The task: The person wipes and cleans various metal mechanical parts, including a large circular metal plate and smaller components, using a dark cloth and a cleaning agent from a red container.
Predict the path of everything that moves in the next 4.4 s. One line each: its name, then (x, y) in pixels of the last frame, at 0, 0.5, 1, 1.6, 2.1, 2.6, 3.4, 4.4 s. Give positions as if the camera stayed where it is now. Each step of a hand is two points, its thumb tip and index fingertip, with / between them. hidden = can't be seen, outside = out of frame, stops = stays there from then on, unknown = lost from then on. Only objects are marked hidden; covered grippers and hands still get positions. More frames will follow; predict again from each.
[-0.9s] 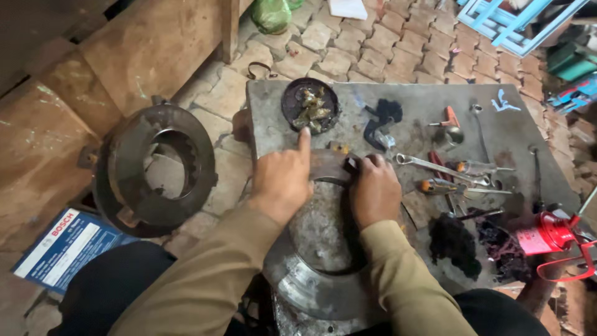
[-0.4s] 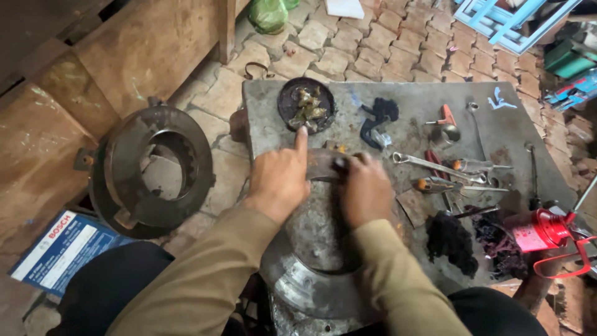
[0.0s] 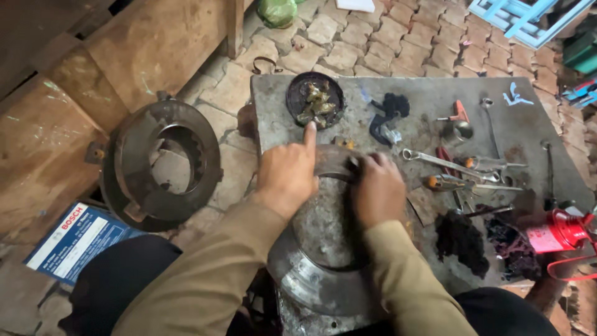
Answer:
small dark abrasive pad: (355, 164) (322, 155) (320, 154) (360, 163) (312, 168) (320, 161) (322, 156) (317, 170)
left hand: (312, 179)/(307, 122) (302, 174)/(306, 122) (307, 176)/(305, 121) (308, 180)/(297, 120) (302, 176)/(300, 122) (300, 175)/(303, 121) (310, 180)/(300, 118) (317, 181)/(282, 110)
right hand: (358, 172)/(356, 162) (332, 167)/(325, 149) (319, 170)/(315, 153) (368, 170)/(364, 159) (322, 178)/(312, 160) (331, 174)/(322, 152) (333, 167)/(324, 150) (330, 184)/(320, 162)

